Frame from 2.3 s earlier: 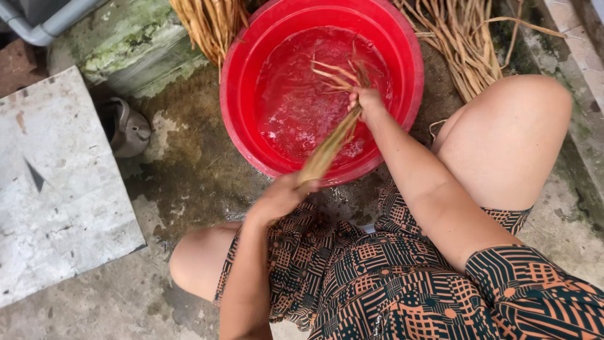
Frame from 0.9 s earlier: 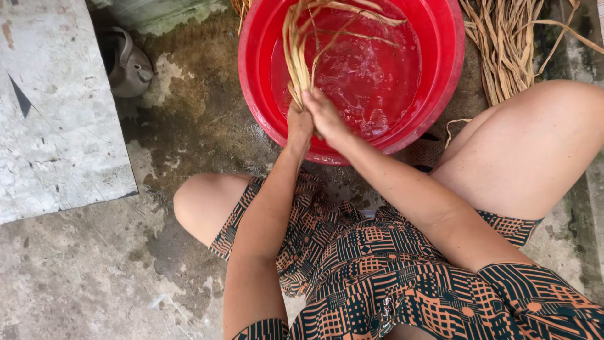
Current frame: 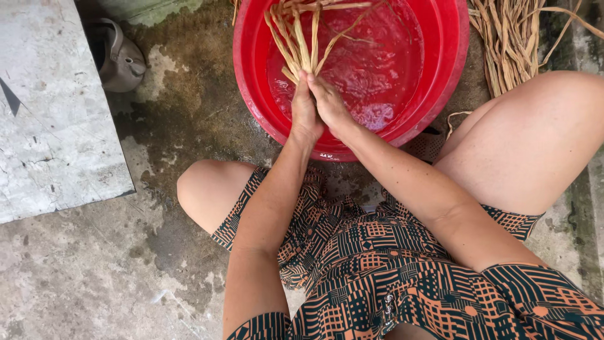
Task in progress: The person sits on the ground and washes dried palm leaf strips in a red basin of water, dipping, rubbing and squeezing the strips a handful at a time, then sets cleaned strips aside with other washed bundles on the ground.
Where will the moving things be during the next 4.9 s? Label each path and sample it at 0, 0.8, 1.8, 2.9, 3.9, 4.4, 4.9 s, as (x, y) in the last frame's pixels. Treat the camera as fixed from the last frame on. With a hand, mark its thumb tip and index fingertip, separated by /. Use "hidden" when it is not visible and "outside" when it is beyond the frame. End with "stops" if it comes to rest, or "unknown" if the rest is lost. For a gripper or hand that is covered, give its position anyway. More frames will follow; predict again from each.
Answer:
handful of dried palm leaf strips: (297, 42) (299, 47) (319, 39) outside (359, 45) (336, 18) (335, 13)
left hand: (301, 68)/(321, 65) (352, 129)/(345, 111) (320, 86)/(326, 101) (256, 53)/(262, 57) (247, 47)/(262, 53) (302, 80)/(304, 78) (332, 86)/(329, 97)
right hand: (310, 73)/(298, 72) (333, 86)/(334, 91) (312, 112)/(309, 111) outside (431, 44)/(428, 53) (343, 91)/(350, 85) (339, 89)/(346, 87)

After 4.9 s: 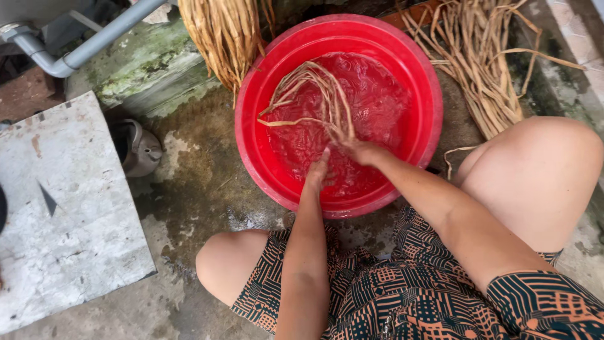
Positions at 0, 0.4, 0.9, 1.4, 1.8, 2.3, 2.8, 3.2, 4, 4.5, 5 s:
handful of dried palm leaf strips: (321, 83) (312, 131) (338, 60) (334, 77) (346, 77) (318, 128) (355, 70) (328, 82) (326, 102) (347, 117) (336, 85)
left hand: (330, 144)/(329, 152) (306, 119)/(309, 120) (253, 113)/(261, 111) (307, 142)/(307, 139) (319, 150)/(322, 152) (310, 116)/(314, 116) (271, 133)/(287, 132) (303, 142)/(307, 137) (341, 123)/(339, 119) (258, 108)/(270, 105) (329, 106)/(345, 114)
right hand: (336, 145)/(343, 141) (362, 163)/(368, 166) (467, 35)/(471, 50) (359, 158)/(353, 141) (359, 153)/(360, 146) (356, 160)/(366, 163) (447, 61)/(447, 67) (375, 142)/(358, 125) (347, 163)/(356, 163) (428, 107)/(432, 106) (384, 120)/(389, 116)

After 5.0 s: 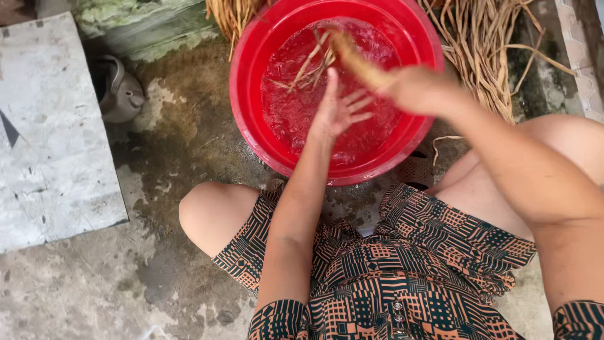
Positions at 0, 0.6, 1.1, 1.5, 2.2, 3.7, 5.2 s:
handful of dried palm leaf strips: (342, 49) (351, 100) (324, 77) (311, 130) (332, 76) (317, 64) (317, 85)
left hand: (330, 73)/(345, 86) (253, 95)/(262, 84) (350, 82)/(367, 90) (268, 94)/(271, 86) (333, 84)/(345, 88) (307, 104)/(329, 106) (355, 106)/(358, 126)
right hand: (385, 94)/(389, 91) (439, 95)/(436, 95) (359, 132)/(363, 134) (374, 153)/(382, 154) (351, 140)/(357, 139) (317, 113)/(316, 115) (347, 92)/(332, 97)

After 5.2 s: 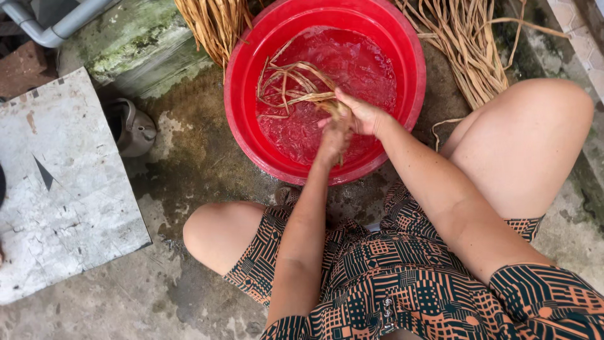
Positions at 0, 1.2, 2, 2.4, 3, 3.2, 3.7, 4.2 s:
handful of dried palm leaf strips: (307, 93) (300, 102) (373, 104) (278, 83) (288, 105) (294, 106) (309, 99) (310, 93)
left hand: (347, 106)/(353, 125) (323, 102)/(331, 110) (375, 147)/(368, 143) (281, 94)/(304, 98) (313, 122)/(321, 126) (306, 120)/(330, 127) (311, 128)/(314, 130) (330, 113)/(345, 126)
right hand: (335, 94)/(323, 101) (324, 91)/(322, 105) (363, 26)/(360, 32) (341, 45)/(333, 51) (312, 124)/(319, 116) (309, 137)/(310, 136) (363, 104)/(370, 96) (331, 147)/(336, 153)

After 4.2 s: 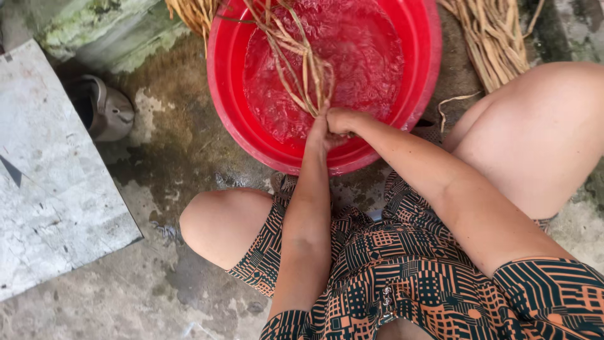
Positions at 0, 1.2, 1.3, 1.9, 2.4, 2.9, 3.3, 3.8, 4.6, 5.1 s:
handful of dried palm leaf strips: (304, 66) (504, 71) (517, 72) (476, 86) (464, 90) hidden hidden hidden hidden hidden
handful of dried palm leaf strips: hidden hidden hidden hidden (501, 83) (510, 66) (516, 45) (424, 53) (313, 62) (287, 66)
left hand: (327, 91)/(343, 103) outside outside (371, 80)/(371, 73) (356, 85)/(357, 78) (277, 32)/(277, 21) (241, 43)/(249, 32) (242, 52)/(248, 38) (264, 76)/(268, 64) (263, 94)/(267, 84)
right hand: (329, 128)/(334, 134) (521, 86)/(532, 91) (508, 102)/(519, 109) (459, 132)/(471, 127) (483, 118)/(526, 102) (520, 101)/(547, 89) (535, 69)/(535, 72) unknown

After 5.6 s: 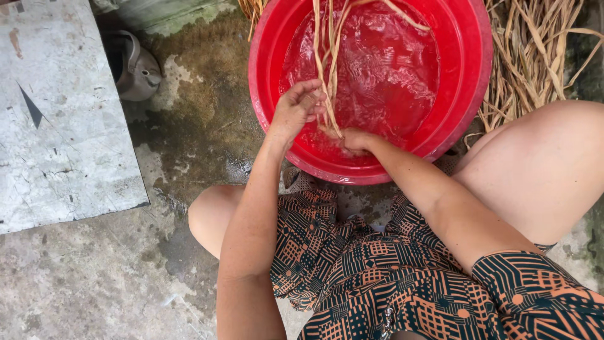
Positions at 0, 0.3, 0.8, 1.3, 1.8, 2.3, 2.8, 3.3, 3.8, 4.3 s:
handful of dried palm leaf strips: (328, 61) (327, 52) (330, 51) (356, 54) (350, 74) (378, 106) (388, 79) (299, 32) (380, 112) (292, 65)
left hand: (317, 93)/(320, 84) (320, 103)/(321, 93) (337, 83)/(324, 81) (356, 87)/(358, 90) (364, 112)/(362, 124) (324, 155)/(325, 152) (362, 142)/(354, 153) (268, 124)/(277, 119) (357, 170)/(356, 168) (296, 90)/(304, 84)
right hand: (328, 138)/(333, 144) (374, 94)/(376, 97) (329, 78)/(323, 79) (362, 61)/(344, 56) (343, 88)/(332, 91) (449, 36)/(425, 38) (367, 67)/(364, 68) (449, 29)/(399, 43) (390, 67)/(380, 74) (392, 60)/(363, 70)

